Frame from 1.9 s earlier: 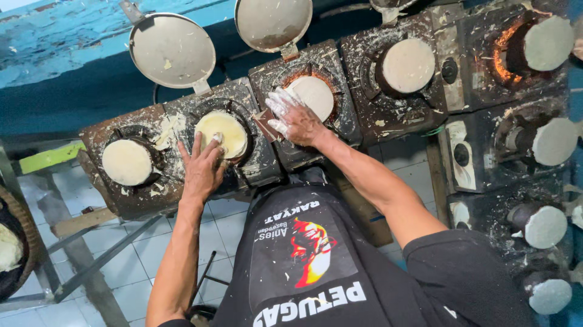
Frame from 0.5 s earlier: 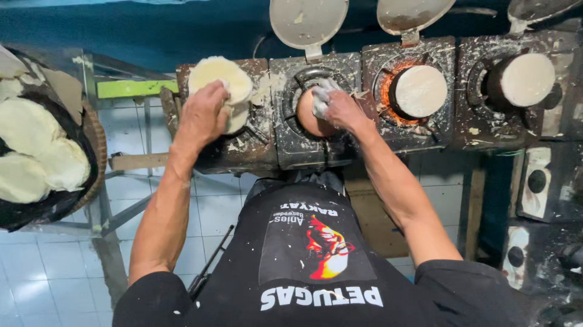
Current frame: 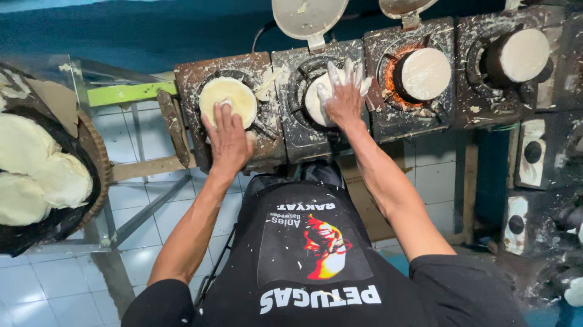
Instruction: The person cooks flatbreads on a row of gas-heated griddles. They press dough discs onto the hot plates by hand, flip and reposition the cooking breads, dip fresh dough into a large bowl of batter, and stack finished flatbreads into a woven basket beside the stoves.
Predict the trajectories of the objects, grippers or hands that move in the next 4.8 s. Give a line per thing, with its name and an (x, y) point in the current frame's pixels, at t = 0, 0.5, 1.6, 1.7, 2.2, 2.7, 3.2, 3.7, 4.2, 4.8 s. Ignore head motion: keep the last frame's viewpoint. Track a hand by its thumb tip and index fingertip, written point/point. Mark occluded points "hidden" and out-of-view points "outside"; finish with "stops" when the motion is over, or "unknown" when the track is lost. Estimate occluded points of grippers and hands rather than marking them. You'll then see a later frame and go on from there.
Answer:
lump of sticky white dough: (335, 89) (343, 89) (393, 41) (368, 71) (356, 89) (253, 123) (241, 138) (246, 118) (253, 98) (235, 105)
stack of thin round flatbreads: (228, 103) (228, 103) (225, 101) (226, 102) (231, 93) (38, 171) (81, 172) (57, 180) stops
left hand: (246, 137)/(238, 119) (247, 133)/(238, 114) (236, 129)/(231, 111) (244, 134)/(235, 114) (235, 118)/(229, 106) (2, 167)/(3, 159) (60, 189)/(38, 188) (96, 174)/(61, 169) (179, 124)/(204, 113) (182, 130)/(204, 120)
right hand: (315, 93)/(325, 67) (318, 103)/(316, 89) (391, 36)/(371, 40) (387, 41)/(367, 57) (369, 67)/(344, 73) (259, 98)/(242, 101) (238, 118)/(229, 117) (246, 112)/(236, 102) (243, 112)/(251, 115) (231, 109)/(227, 96)

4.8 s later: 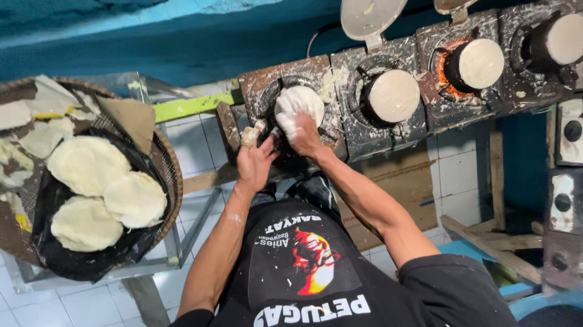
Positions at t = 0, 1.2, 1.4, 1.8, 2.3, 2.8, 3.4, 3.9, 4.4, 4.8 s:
lump of sticky white dough: (296, 108) (329, 79) (356, 110) (500, 206) outside outside outside outside outside outside
left hand: (247, 137)/(263, 125) (255, 168)/(254, 151) (297, 172)/(293, 155) (422, 178)/(422, 165) (570, 316)/(574, 318) outside outside (582, 277)/outside outside outside
right hand: (293, 112)/(287, 100) (331, 74)/(324, 64) (378, 84)/(355, 90) (526, 208)/(505, 192) outside outside outside outside outside outside

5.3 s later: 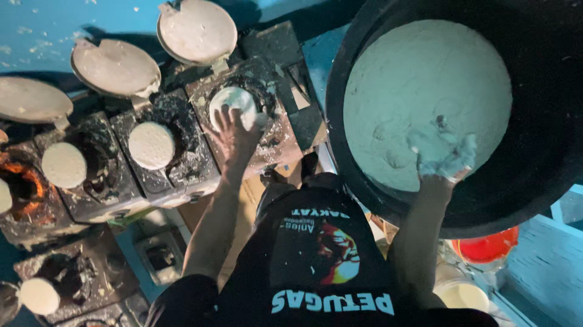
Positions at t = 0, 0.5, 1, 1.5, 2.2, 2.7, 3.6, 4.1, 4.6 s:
lump of sticky white dough: (442, 150) (381, 130) (229, 102) (236, 106) (193, 128) (268, 134) (222, 141) (250, 143) (270, 144)
stack of thin round flatbreads: (232, 109) (149, 121) (150, 143) (157, 144) (152, 143) (151, 144) (154, 145) (152, 144) (149, 144)
left hand: (261, 123)/(234, 108) (140, 127)/(137, 122) (168, 161)/(159, 153) (183, 165)/(167, 148) (170, 158)/(160, 147) (178, 162)/(159, 145) (178, 168)/(161, 149) (172, 153)/(162, 145) (181, 149)/(159, 140)
right hand: (480, 134)/(461, 116) (400, 117)/(370, 107) (222, 123)/(214, 110) (232, 132)/(226, 113) (189, 137)/(180, 111) (262, 121)/(257, 107) (215, 134)/(216, 119) (247, 138)/(242, 127) (267, 136)/(260, 125)

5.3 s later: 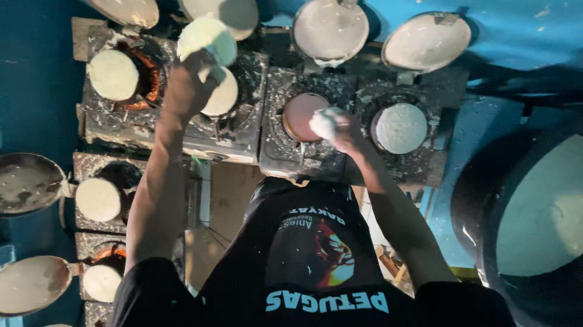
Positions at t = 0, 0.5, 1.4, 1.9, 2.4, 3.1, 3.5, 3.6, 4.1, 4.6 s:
lump of sticky white dough: (325, 124) (318, 108) (317, 103) (308, 123) (334, 133) (209, 77) (216, 82) (221, 88) (206, 103) (230, 75)
stack of thin round flatbreads: (207, 44) (208, 86) (212, 88) (213, 87) (209, 85) (73, 198) (89, 199) stops
left hand: (223, 74)/(214, 56) (219, 111)/(217, 95) (229, 114)/(222, 92) (230, 113)/(219, 90) (208, 99)/(202, 73) (84, 197)/(76, 188) (124, 220)/(101, 198) (127, 213)/(100, 190) (205, 146)/(199, 131) (208, 139)/(207, 127)
right hand: (328, 117)/(321, 104) (306, 116)/(305, 103) (304, 112)/(306, 99) (310, 125)/(309, 112) (343, 118)/(324, 124) (199, 86)/(196, 71) (212, 97)/(210, 79) (214, 99)/(212, 80) (201, 99)/(199, 79) (218, 87)/(216, 74)

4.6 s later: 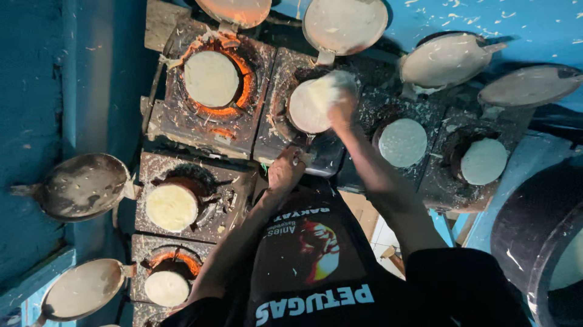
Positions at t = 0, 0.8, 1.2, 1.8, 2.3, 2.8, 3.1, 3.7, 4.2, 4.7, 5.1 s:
lump of sticky white dough: (332, 92) (383, 91) (322, 105) (206, 62) (212, 56) (206, 67) (177, 90) (228, 112) (226, 154) (234, 183) (183, 192)
stack of thin round flatbreads: (172, 207) (172, 207) (170, 203) (166, 198) (165, 206) (165, 204) (166, 203) (163, 206) (142, 233) (158, 221) (106, 283)
left hand: (304, 157)/(302, 144) (234, 109)/(219, 78) (196, 73)/(195, 62) (175, 213)/(169, 196) (185, 225)/(177, 211) (196, 204)/(173, 200) (194, 207)/(175, 201) (180, 208)/(163, 206) (139, 233)/(131, 228) (193, 222)/(168, 214) (118, 286)/(103, 282)
right hand: (317, 102)/(316, 89) (391, 90)/(376, 86) (343, 89)/(327, 87) (201, 81)/(203, 70) (209, 81)/(217, 72) (205, 74)/(209, 65) (173, 92)/(166, 80) (224, 79)/(211, 88) (212, 131)/(202, 142) (223, 168)/(217, 173) (172, 192)/(169, 191)

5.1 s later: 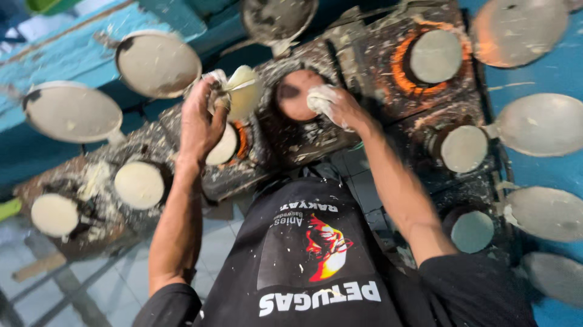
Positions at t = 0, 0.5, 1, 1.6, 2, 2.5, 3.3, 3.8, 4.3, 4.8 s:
lump of sticky white dough: (323, 101) (309, 92) (284, 112) (298, 93) (350, 120) (268, 136) (220, 124) (210, 132) (240, 139) (251, 152)
stack of thin round flatbreads: (237, 92) (210, 138) (211, 137) (209, 138) (210, 138) (119, 147) (141, 179) (140, 178) (139, 180) (142, 175)
left hand: (226, 103)/(222, 87) (221, 166)/(218, 152) (229, 159)/(219, 144) (227, 166)/(216, 147) (230, 159)/(218, 146) (123, 174)/(109, 160) (168, 200)/(150, 187) (164, 198)/(152, 189) (171, 199)/(150, 186) (156, 190)/(141, 181)
right hand: (319, 92)/(314, 88) (303, 102)/(302, 82) (278, 108)/(279, 82) (311, 87)/(309, 75) (365, 100)/(348, 103) (260, 128)/(254, 120) (215, 138)/(206, 114) (202, 140)/(194, 124) (239, 122)/(230, 126) (259, 130)/(245, 132)

